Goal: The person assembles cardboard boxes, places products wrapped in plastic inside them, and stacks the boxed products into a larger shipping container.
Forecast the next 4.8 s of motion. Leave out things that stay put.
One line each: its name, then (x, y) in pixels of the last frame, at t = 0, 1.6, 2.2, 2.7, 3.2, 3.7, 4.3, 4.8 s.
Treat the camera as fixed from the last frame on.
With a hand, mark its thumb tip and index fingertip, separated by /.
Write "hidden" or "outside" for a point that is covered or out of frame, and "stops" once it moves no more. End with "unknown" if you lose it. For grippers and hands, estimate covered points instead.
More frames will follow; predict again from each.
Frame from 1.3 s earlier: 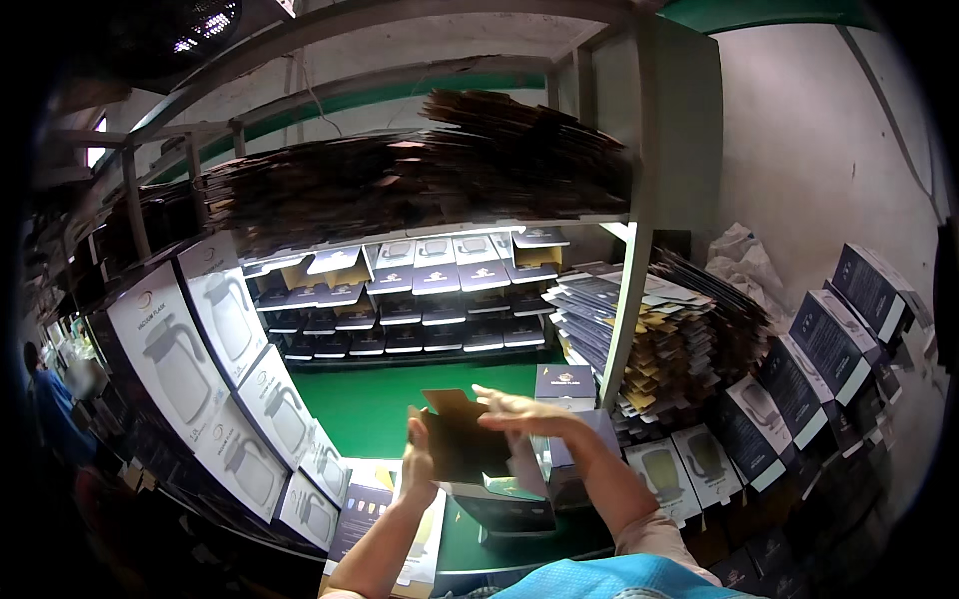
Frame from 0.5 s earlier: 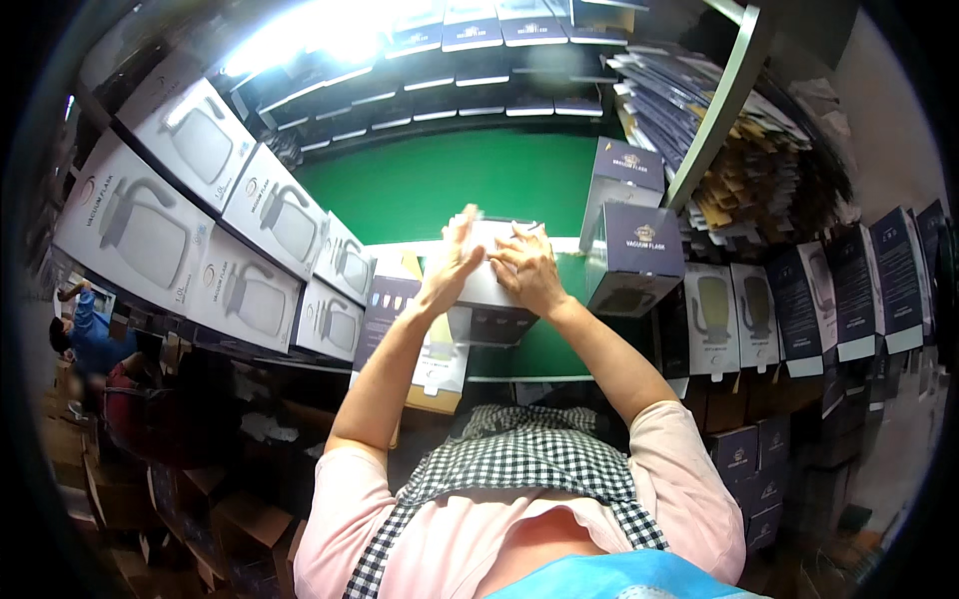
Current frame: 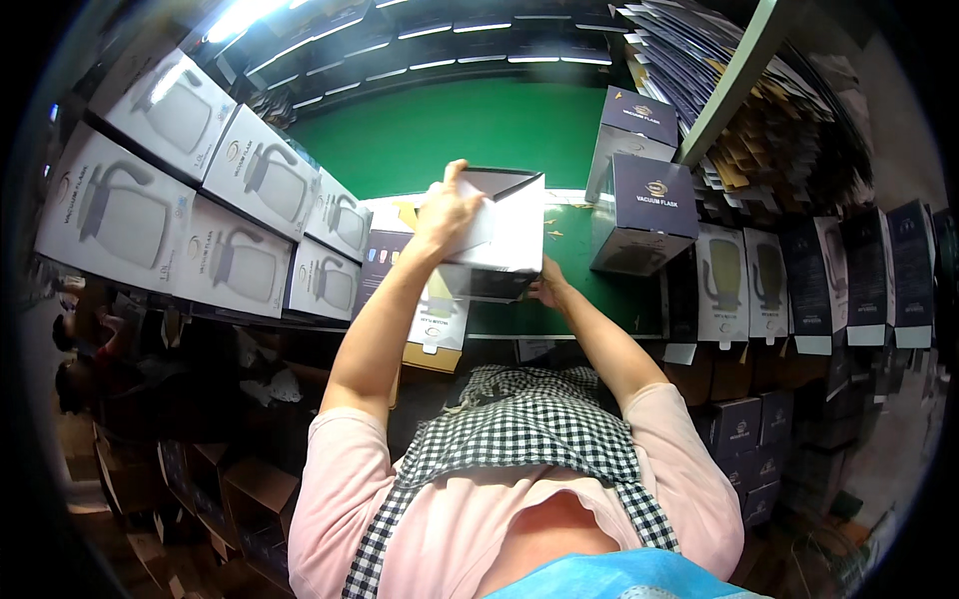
purple and white vacuum flask box: (494, 235) (552, 193) stops
right hand: (531, 238)/(523, 248) (711, 292)/(715, 286) (701, 259)/(705, 252) (610, 240)/(610, 230) unknown

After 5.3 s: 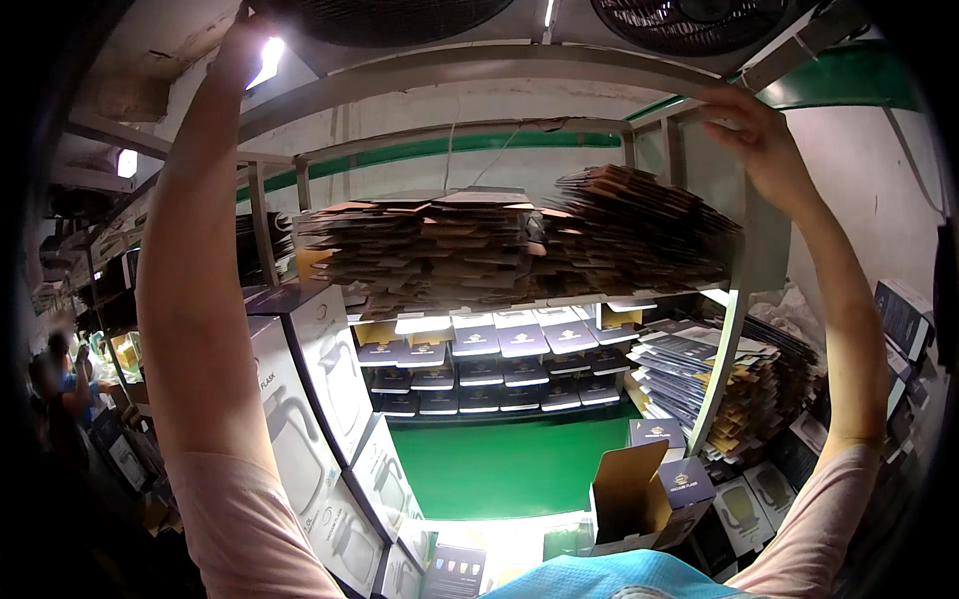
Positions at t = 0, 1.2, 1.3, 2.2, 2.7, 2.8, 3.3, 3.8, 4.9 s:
purple and white vacuum flask box: (629, 500) (629, 500) (629, 500) (625, 514) (632, 530) (632, 526) (632, 524) (619, 508) (615, 514)
blue flask in a plastic bag: hidden hidden (510, 497) (374, 465) (377, 465) (379, 462) (410, 465) (491, 479) (596, 516)
left hand: (267, 33)/(271, 27) (294, 137)/(289, 103) (376, 265)/(365, 204) (384, 478)/(360, 483) (358, 463)/(338, 460) (361, 456)/(344, 450) (403, 461)/(390, 458) (426, 432)/(424, 435) (604, 534)/(588, 522)
right hand: (708, 126)/(703, 96) (709, 392)/(699, 359) (740, 452)/(735, 430) (665, 524)/(664, 512) (681, 535)/(683, 524) (678, 533)/(681, 521) (670, 534)/(673, 522) (654, 525)/(652, 513) (602, 529)/(607, 505)

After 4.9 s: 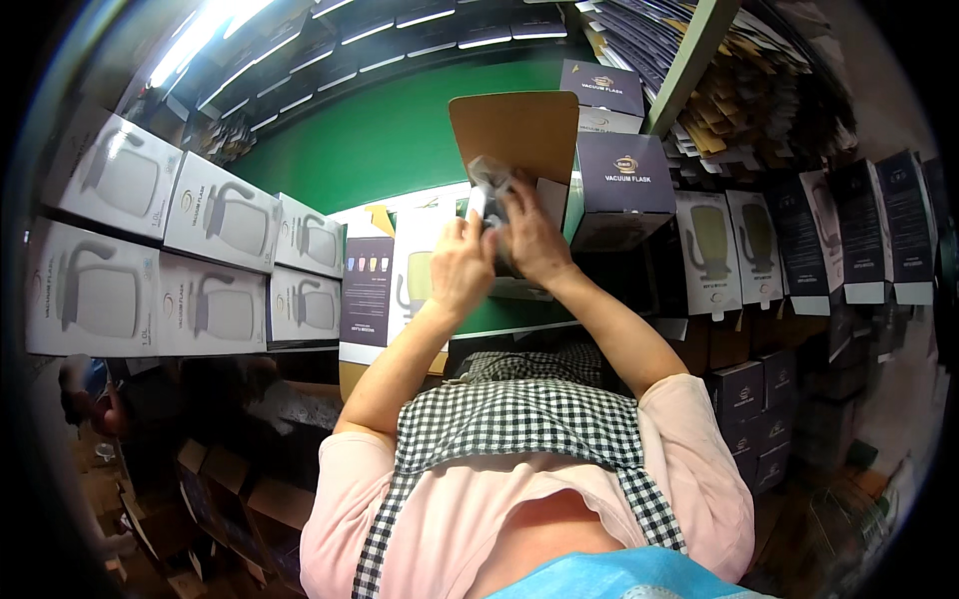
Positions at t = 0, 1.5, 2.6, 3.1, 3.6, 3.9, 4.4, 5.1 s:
purple and white vacuum flask box: (520, 202) (507, 238) (504, 237) (520, 242) (661, 258) (630, 293) (627, 321) (688, 570)
purple and white vacuum flask box: (622, 186) (622, 186) (622, 186) (622, 186) (622, 186) (622, 186) (592, 241) (672, 517)
purple and white vacuum flask box: (602, 96) (602, 96) (602, 96) (602, 96) (602, 96) (602, 96) (524, 153) (646, 438)
left hand: (495, 235)/(476, 212) (474, 267)/(470, 233) (489, 213)/(480, 193) (502, 233)/(488, 213) (593, 274)/(587, 240) (456, 61)/(467, 78) (482, 136)/(489, 126) (590, 370)/(595, 378)
right hand: (501, 223)/(509, 187) (518, 305)/(526, 240) (507, 295)/(502, 273) (526, 293)/(579, 257) (652, 318)/(682, 298) (630, 325)/(635, 320) (619, 335)/(628, 332) (666, 563)/(659, 541)

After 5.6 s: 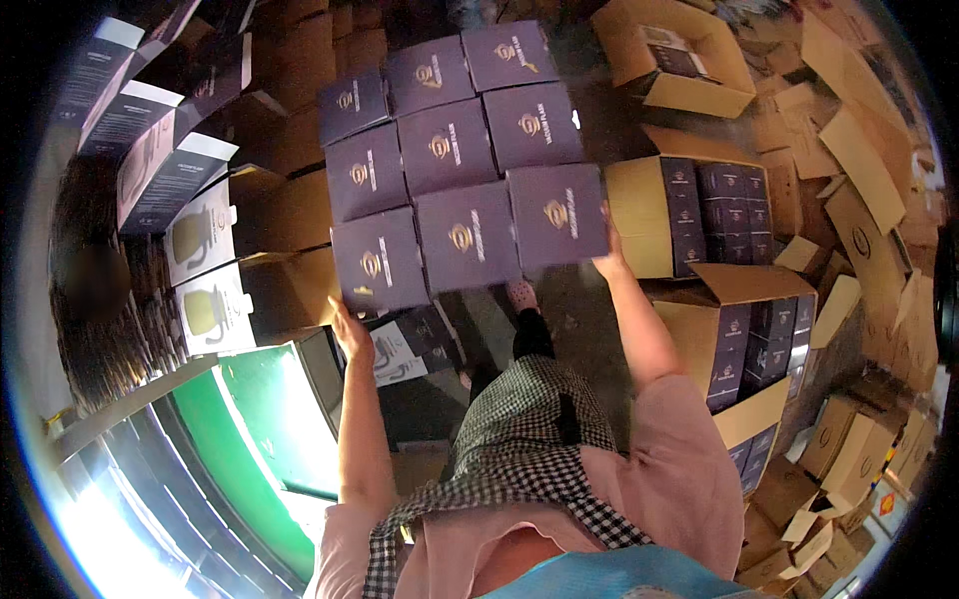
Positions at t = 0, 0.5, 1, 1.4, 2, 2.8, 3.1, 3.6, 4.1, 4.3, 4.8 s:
purple and white vacuum flask box: (557, 216) (511, 234) (511, 234) (511, 234) hidden hidden hidden hidden hidden hidden hidden
purple and white vacuum flask box: (466, 237) (446, 249) (446, 249) (446, 249) hidden hidden hidden hidden hidden hidden hidden
vacuum flask carton with green jug picture: hidden hidden (363, 515) (363, 514) (327, 548) (215, 541) (221, 573) (205, 577) outside (216, 596) (246, 574)
left hand: (332, 302)/(348, 291) (410, 284)/(431, 271) (373, 480)/(368, 506) (379, 485)/(366, 495) (362, 561)/(350, 559) (217, 551)/(194, 529) (221, 595)/(216, 571) (221, 576)/(218, 568) outside/(217, 596) (227, 581)/(222, 568) (261, 570)/(261, 554)
right hand: (605, 211)/(584, 207) (573, 227)/(558, 223) (419, 342)/(423, 339) (336, 469)/(336, 465) (316, 442)/(318, 434) (150, 500)/(155, 489) (137, 495)/(134, 489) (142, 510)/(122, 491) (186, 577)/(148, 548) (180, 570)/(145, 533) (267, 554)/(225, 540)

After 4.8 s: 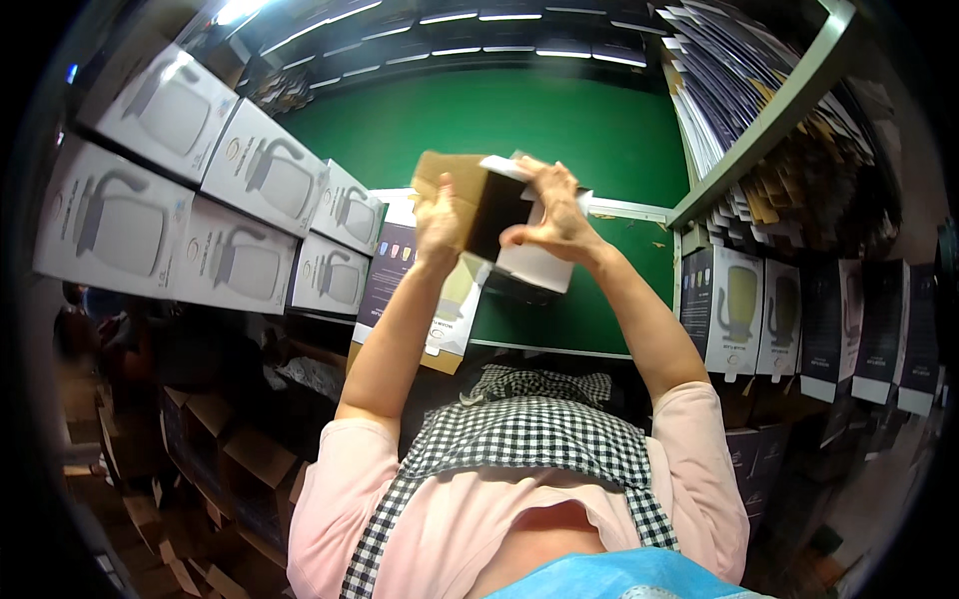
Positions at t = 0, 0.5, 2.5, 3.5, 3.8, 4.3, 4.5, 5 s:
vacuum flask carton with green jug picture: (509, 225) (530, 225) (631, 236) stops
vacuum flask carton with green jug picture: (420, 292) (420, 292) (498, 289) (465, 165) (453, 162) (435, 303) (439, 306) (413, 291)
left hand: (446, 174)/(462, 175) (518, 211)/(501, 159) (436, 150)/(439, 163) (370, 233)/(397, 221) (392, 223)/(375, 195) (387, 209)/(372, 194) (415, 227)/(391, 205) (398, 243)/(398, 221)
right hand: (498, 241)/(528, 157) (571, 214)/(580, 202) (442, 100)/(418, 89) (553, 52)/(538, 27) (567, 55)/(558, 28) (452, 231)/(422, 179) (470, 234)/(433, 198) (451, 286)/(446, 234)

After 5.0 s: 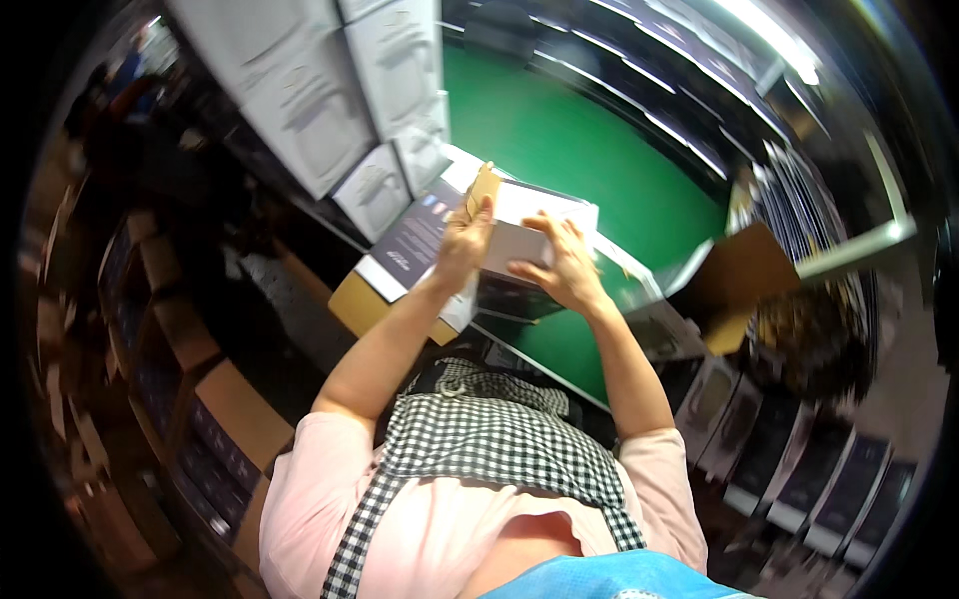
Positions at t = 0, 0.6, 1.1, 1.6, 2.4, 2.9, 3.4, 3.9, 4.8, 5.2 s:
vacuum flask carton with green jug picture: (524, 252) (555, 260) (588, 335) (715, 348) stops
vacuum flask carton with green jug picture: (415, 255) (415, 255) (415, 255) (460, 244) (453, 196) (567, 227) (554, 228) (557, 177) (477, 200) (480, 207)
left hand: (490, 201)/(493, 183) (530, 236)/(513, 182) (515, 301)/(524, 285) (524, 297)/(502, 260) (472, 142)/(485, 152) (532, 226)/(526, 169) (515, 196)/(513, 186) (472, 118)/(479, 120) (453, 154)/(456, 147) (493, 179)/(472, 123)
right hand: (511, 266)/(529, 219) (573, 279)/(555, 278) (563, 380)/(598, 360) (594, 419)/(598, 418) (704, 146)/(650, 106) (650, 128)/(648, 118) (664, 143)/(689, 117) (640, 203)/(669, 125) (480, 196)/(500, 165) (539, 206)/(536, 209)

